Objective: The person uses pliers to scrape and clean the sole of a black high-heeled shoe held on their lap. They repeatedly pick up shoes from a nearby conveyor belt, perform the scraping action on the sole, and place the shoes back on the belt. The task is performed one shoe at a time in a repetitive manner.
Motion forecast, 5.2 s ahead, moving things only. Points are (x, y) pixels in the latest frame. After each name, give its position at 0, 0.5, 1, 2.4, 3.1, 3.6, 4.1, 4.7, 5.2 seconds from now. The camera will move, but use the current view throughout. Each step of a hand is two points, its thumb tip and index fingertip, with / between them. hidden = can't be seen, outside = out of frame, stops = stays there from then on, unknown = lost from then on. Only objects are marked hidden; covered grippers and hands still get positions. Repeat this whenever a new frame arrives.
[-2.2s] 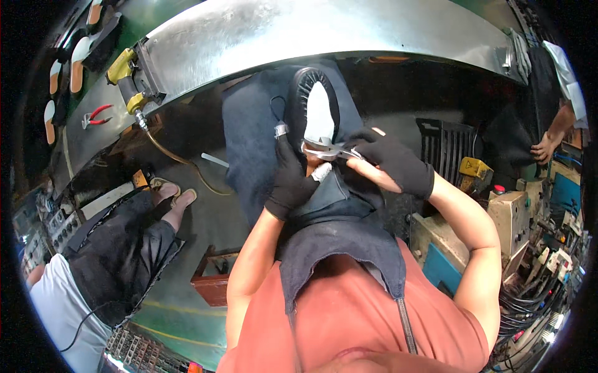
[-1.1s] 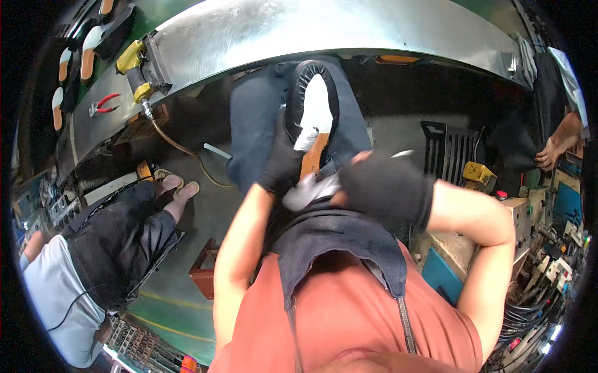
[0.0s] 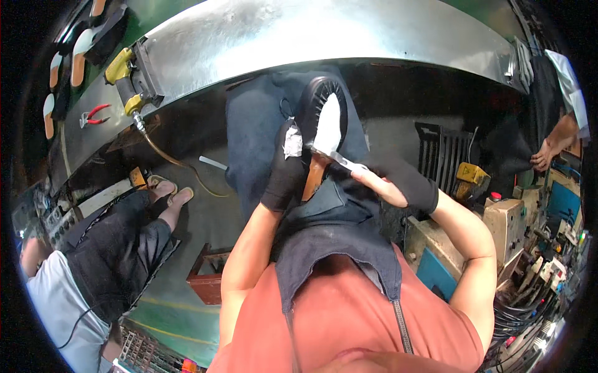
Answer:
metal lasting pliers: (344, 162) (362, 153) (329, 178) (349, 136) (336, 114) (337, 120) (336, 62) (379, 18) (379, 18)
black ankle boot with white and tan sole: (323, 129) (323, 123) (317, 125) outside outside stops
black ankle boot with white sole: hidden hidden hidden outside outside outside outside (282, 78) (289, 199)
left hand: (295, 131)/(313, 122) (321, 136)/(295, 116) (334, 161)/(301, 118) outside outside outside outside (293, 125)/(250, 50) (297, 209)/(283, 162)
right hand: (356, 179)/(361, 177) (376, 165)/(381, 156) (347, 199)/(361, 181) (349, 145)/(345, 164) (335, 119)/(333, 134) (336, 125)/(335, 120) (342, 80)/(354, 84) (342, 59)/(326, 43) (306, 169)/(296, 151)

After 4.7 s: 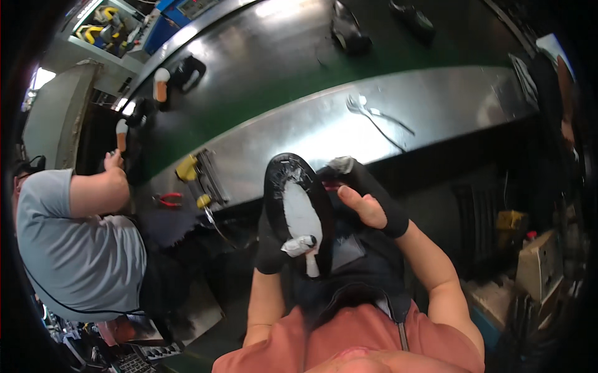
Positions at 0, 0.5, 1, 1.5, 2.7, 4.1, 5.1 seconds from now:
black ankle boot with white sole: (299, 211) (310, 281) (307, 266) (309, 259) (320, 243) (313, 53) (313, 53)
left hand: (310, 236)/(283, 184) (326, 285)/(317, 252) (316, 267)/(314, 246) (324, 277)/(319, 250) (319, 243)/(322, 231) (303, 225)/(304, 209) (320, 261)/(320, 246)
right hand: (336, 189)/(327, 175) (325, 259)/(320, 247) (316, 245)/(318, 232) (317, 240)/(321, 224) (336, 238)/(338, 220) (350, 213)/(354, 203) outside

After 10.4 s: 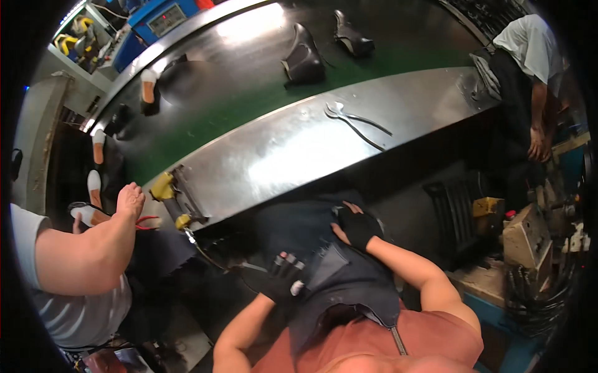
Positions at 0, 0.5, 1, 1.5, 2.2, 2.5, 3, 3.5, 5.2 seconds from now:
left hand: (301, 282)/(300, 264) (300, 280)/(300, 263) (301, 282)/(299, 264) (302, 277)/(302, 259) (304, 274)/(305, 257) (303, 276)/(304, 258) (301, 278)/(300, 261) (300, 278)/(300, 262) (284, 240)/(278, 225)
right hand: (336, 226)/(340, 211) (338, 223)/(339, 209) (337, 223)/(339, 207) (344, 218)/(345, 204) (345, 215)/(342, 205) (343, 220)/(341, 207) stops

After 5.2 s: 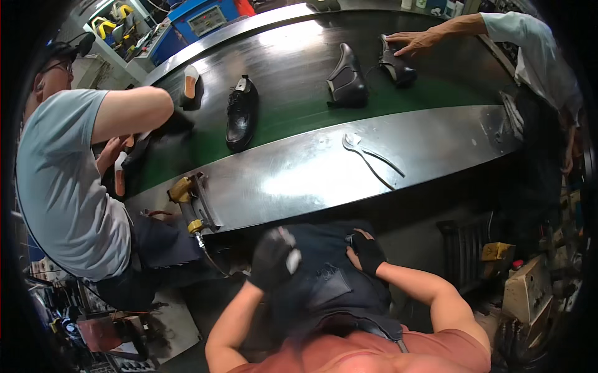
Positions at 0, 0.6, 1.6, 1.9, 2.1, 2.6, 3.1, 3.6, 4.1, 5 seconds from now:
metal lasting pliers: (368, 159) (368, 159) (368, 159) (368, 159) (368, 159) (374, 152) (339, 271) (328, 265) (330, 268) hidden
black ankle boot with white and tan sole: (241, 114) (235, 109) (306, 296) (300, 306) (308, 299) (313, 282) (313, 280) (315, 278) (313, 279) (326, 315)
left hand: (292, 258)/(288, 244) (229, 138)/(219, 113) (326, 316)/(315, 287) (309, 295)/(306, 274) (316, 276)/(317, 265) (291, 244)/(322, 248) (278, 226)/(321, 233) (295, 233)/(327, 236) (296, 236)/(326, 240) (304, 311)/(334, 295)
right hand: (348, 248)/(350, 237) (343, 241)/(344, 231) (323, 319)/(321, 264) (318, 316)/(314, 270) (345, 265)/(343, 238) (380, 177)/(386, 166) (356, 280)/(340, 285) (332, 284)/(330, 283) (336, 276)/(341, 291) (358, 345)/(350, 331)

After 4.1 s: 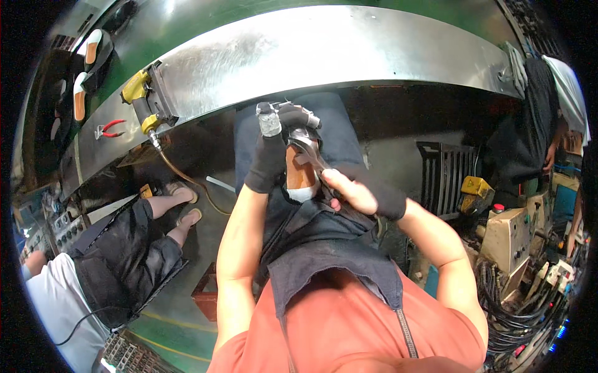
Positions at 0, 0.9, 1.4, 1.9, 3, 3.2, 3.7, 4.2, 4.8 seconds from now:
metal lasting pliers: (316, 160) hidden hidden (327, 196) (340, 151) (300, 161) (343, 179) (320, 180) (321, 200)
black ankle boot with white and tan sole: (301, 166) (320, 224) (319, 221) (303, 168) (309, 162) (298, 170) (310, 161) (308, 161) (313, 158)
left hand: (276, 112)/(312, 124) (288, 213)/(324, 194) (268, 192)/(302, 169) (283, 165)/(291, 151) (302, 149)/(279, 138) (293, 157)/(270, 137) (306, 186)/(311, 182) (322, 205)/(309, 183) (327, 209)/(304, 181)
right hand: (324, 171)/(328, 193) (344, 264)/(335, 245) (340, 257)/(329, 243) (334, 226)/(330, 226) (355, 161)/(374, 157) (331, 176)/(343, 161) (351, 188)/(359, 196) (343, 191)/(352, 189) (337, 211)/(347, 199)

